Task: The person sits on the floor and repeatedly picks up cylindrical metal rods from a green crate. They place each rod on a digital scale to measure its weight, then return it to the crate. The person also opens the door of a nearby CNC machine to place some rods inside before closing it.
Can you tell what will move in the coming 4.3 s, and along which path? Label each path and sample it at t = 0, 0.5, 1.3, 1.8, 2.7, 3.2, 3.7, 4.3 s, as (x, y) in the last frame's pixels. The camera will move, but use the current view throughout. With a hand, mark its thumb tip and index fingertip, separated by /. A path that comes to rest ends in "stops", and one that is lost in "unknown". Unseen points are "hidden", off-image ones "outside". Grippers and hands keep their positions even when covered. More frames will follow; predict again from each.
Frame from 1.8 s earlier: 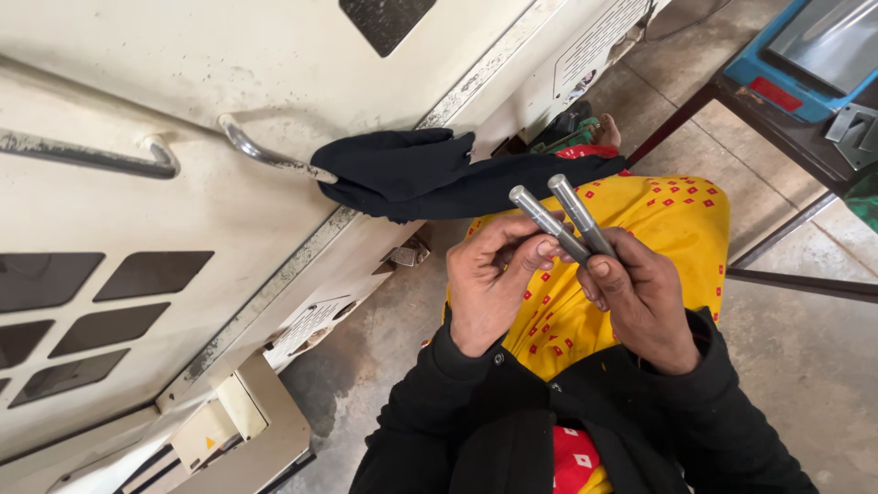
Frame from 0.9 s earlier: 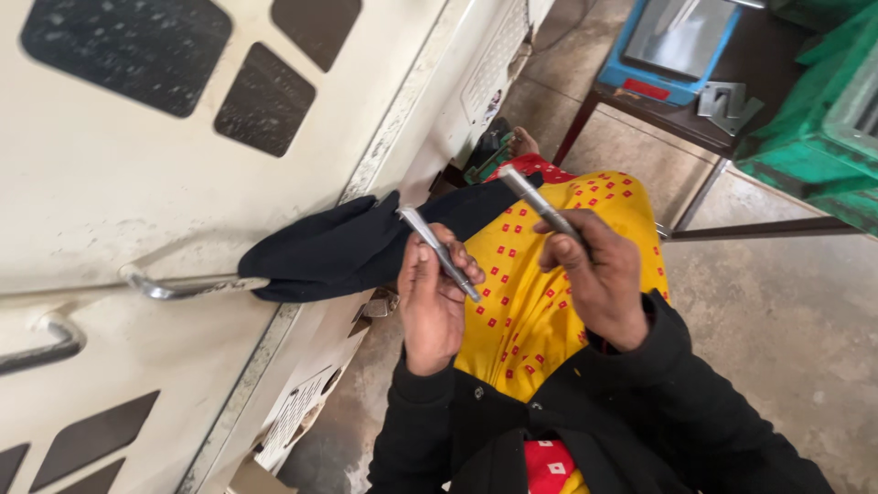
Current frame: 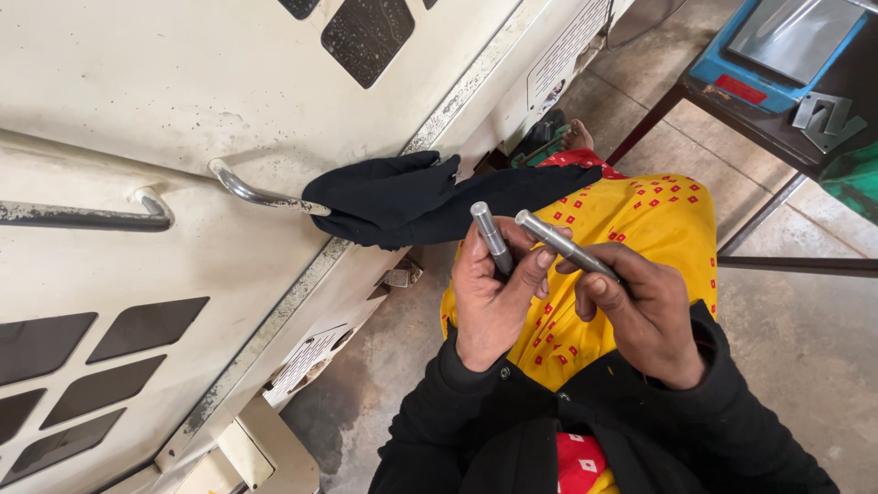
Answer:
steel rod: (492, 240) (435, 136) (437, 126) stops
steel rod: (569, 250) (598, 195) (827, 25) (835, 36) (855, 1) outside outside outside
left hand: (548, 252)/(525, 244) (456, 140)/(459, 127) (433, 138)/(428, 116) stops
right hand: (588, 279)/(569, 264) (616, 197)/(608, 219) (798, 53)/(806, 44) (786, 71)/(806, 65) (798, 37)/(820, 29) (800, 29)/(819, 23) (800, 27)/(822, 23) (794, 21)/(813, 14)

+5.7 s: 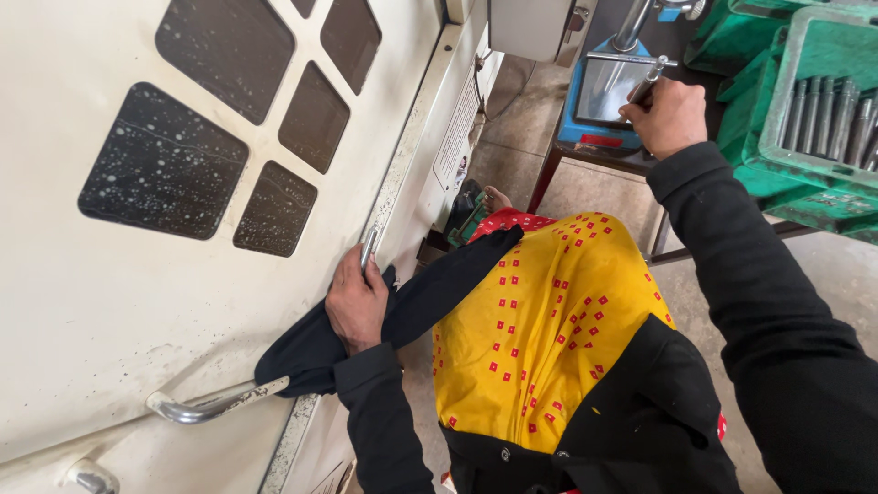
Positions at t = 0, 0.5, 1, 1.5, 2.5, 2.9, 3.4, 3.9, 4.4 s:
steel rod: (369, 248) (370, 249) (369, 250) (368, 251) (369, 255) (477, 309) (627, 93) (642, 81) (648, 59)
steel rod: (645, 85) (645, 60) (643, 57) (642, 53) (584, 138) (480, 292) (362, 255) (369, 266) (368, 269)
left hand: (370, 261)/(357, 245) (369, 263)/(358, 246) (369, 263)/(357, 247) (369, 263)/(357, 245) (383, 257)/(384, 251) (467, 277)/(486, 268) (380, 248)/(383, 238) (380, 256)/(382, 246) (380, 258)/(382, 248)
right hand: (622, 109)/(640, 101) (621, 85)/(641, 82) (620, 79)/(637, 72) (618, 78)/(636, 73) (569, 165)/(582, 157) (497, 295)/(495, 287) (608, 121)/(612, 112) (618, 108)/(637, 96) (622, 89)/(638, 80)

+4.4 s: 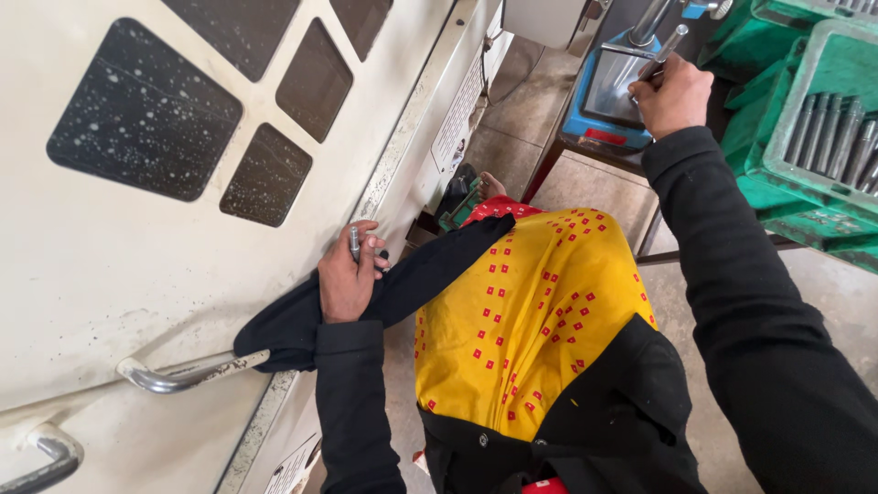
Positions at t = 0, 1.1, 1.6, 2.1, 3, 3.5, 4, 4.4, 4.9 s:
steel rod: (661, 56) (670, 85) (714, 145) (582, 272) (846, 238) outside outside outside outside
steel rod: (358, 246) (342, 242) (338, 239) (511, 272) (815, 236) outside (876, 135) (873, 132) (865, 132)
U-shaped metal snap gauge: (669, 141) (669, 141) (669, 141) (669, 141) (669, 141) (659, 136) (649, 138) (658, 129) (670, 116)
left hand: (371, 235)/(374, 226) (360, 233)/(364, 223) (355, 230)/(362, 228) (475, 238)/(505, 230) (658, 202)/(658, 195) (653, 186)/(678, 145) (683, 151)/(673, 131) (651, 176)/(669, 148) (667, 119)/(685, 96)
right hand: (631, 85)/(649, 77) (645, 95)/(646, 94) (691, 141)/(681, 144) (554, 291)/(544, 271) (842, 235)/(810, 229) (872, 157)/outside (866, 150)/outside (864, 150)/outside (859, 149)/outside

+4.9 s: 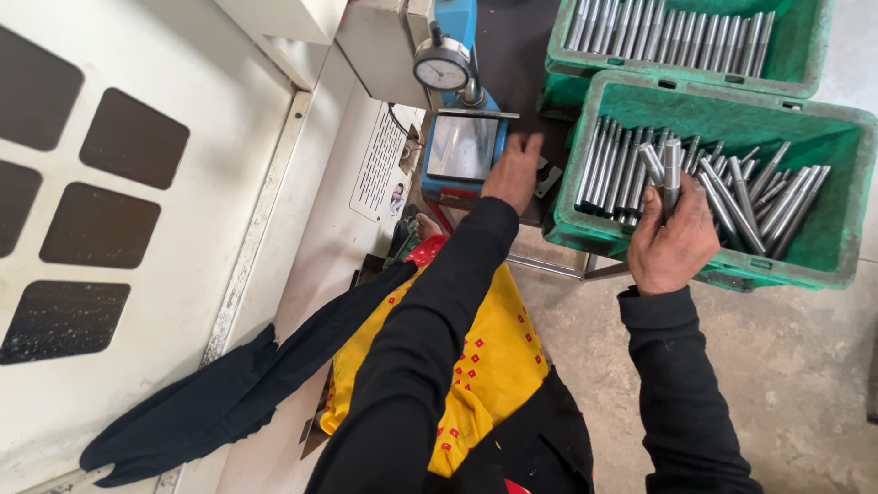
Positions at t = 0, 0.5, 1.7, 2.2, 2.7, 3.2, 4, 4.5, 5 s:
steel rod: (672, 176) (670, 173) (505, 292) (462, 333) (406, 386) (409, 372) (412, 382) (427, 376) (410, 378)
steel rod: (654, 167) (653, 165) (491, 292) (442, 337) (380, 394) (404, 396) (394, 391) (414, 388) (390, 394)
notched metal snap gauge: (549, 178) (543, 175) (411, 372) (402, 421) (382, 395) stops
left hand: (528, 160)/(539, 136) (539, 197)/(541, 180) (385, 361)/(411, 356) (404, 388)/(421, 388) (369, 380)/(391, 371) (363, 386)/(384, 377) (370, 381)/(393, 375) stops
right hand: (653, 184)/(674, 175) (651, 182)/(673, 175) (486, 314)/(486, 301) (408, 413)/(398, 392) (400, 404)/(397, 386) (401, 417)/(411, 383) (410, 405)/(409, 385) (405, 406)/(414, 377) (402, 399)/(409, 391)

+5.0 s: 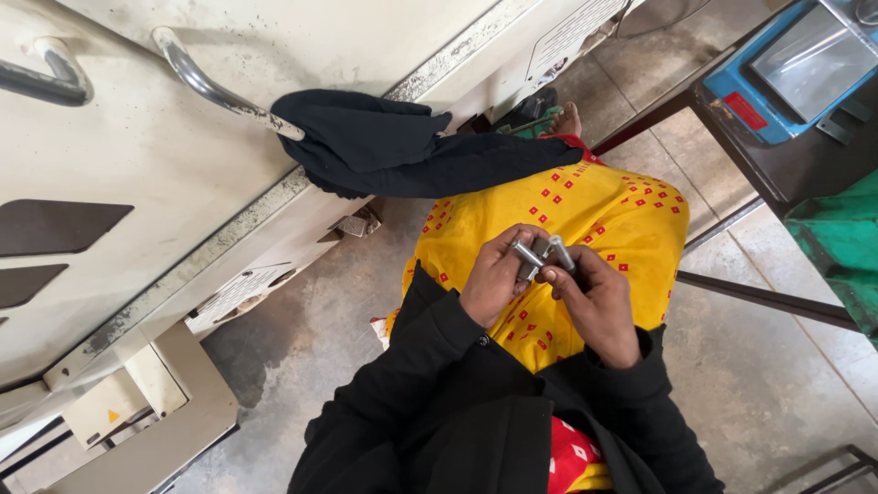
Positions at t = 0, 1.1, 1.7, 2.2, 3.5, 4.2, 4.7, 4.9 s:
steel rod: (565, 258) (575, 273) (768, 271) (762, 276) hidden hidden hidden hidden
steel rod: (532, 258) (548, 280) (758, 260) (751, 267) hidden hidden hidden hidden
notched metal snap gauge: (532, 261) (570, 267) (512, 248) (521, 254) (519, 233) (548, 240) (546, 245) (557, 245)
left hand: (527, 233)/(550, 243) (549, 245)/(561, 256) (495, 216)/(506, 231) (505, 221)/(515, 234) (506, 207)/(511, 219) (534, 216)/(537, 228) (535, 219)/(536, 232) (544, 220)/(546, 231)
right hand: (547, 271)/(550, 268) (539, 292)/(548, 268) (772, 250)/(769, 245) (785, 251)/(783, 241) outside outside outside outside

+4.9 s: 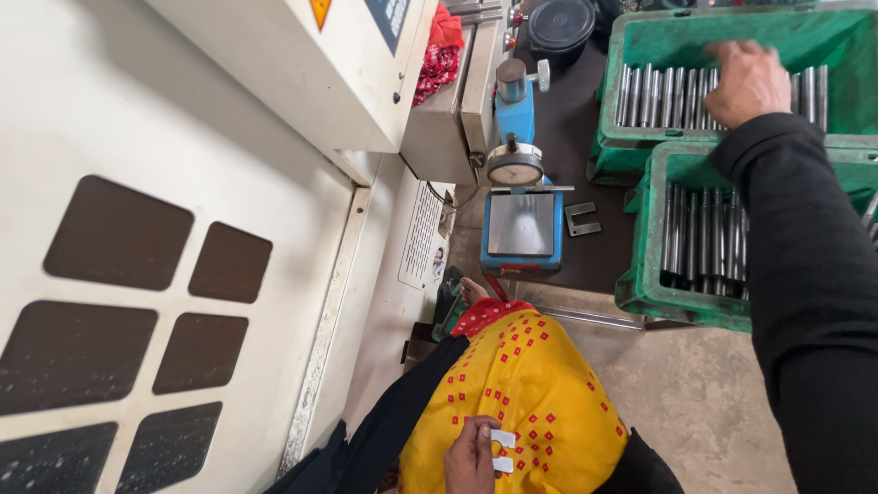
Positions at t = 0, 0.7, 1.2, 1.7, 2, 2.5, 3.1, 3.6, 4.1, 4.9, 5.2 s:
notched metal snap gauge: (499, 450) outside (584, 301) (583, 282) stops
dark navy cloth: (364, 442) (364, 442) (364, 442) (364, 442) (364, 442) (364, 442) outside outside outside outside outside
left hand: (483, 423)/(494, 427) (479, 461)/(487, 452) (458, 483)/(464, 464) (404, 482)/(408, 465) (352, 445)/(359, 434) outside/(390, 493) outside outside outside outside outside/(399, 490)
right hand: (724, 86)/(712, 50) (509, 450)/(503, 446) (588, 290)/(582, 285) (598, 282)/(609, 260) (538, 348)/(531, 336) (444, 423)/(436, 413) outside/(441, 477) outside outside outside outside

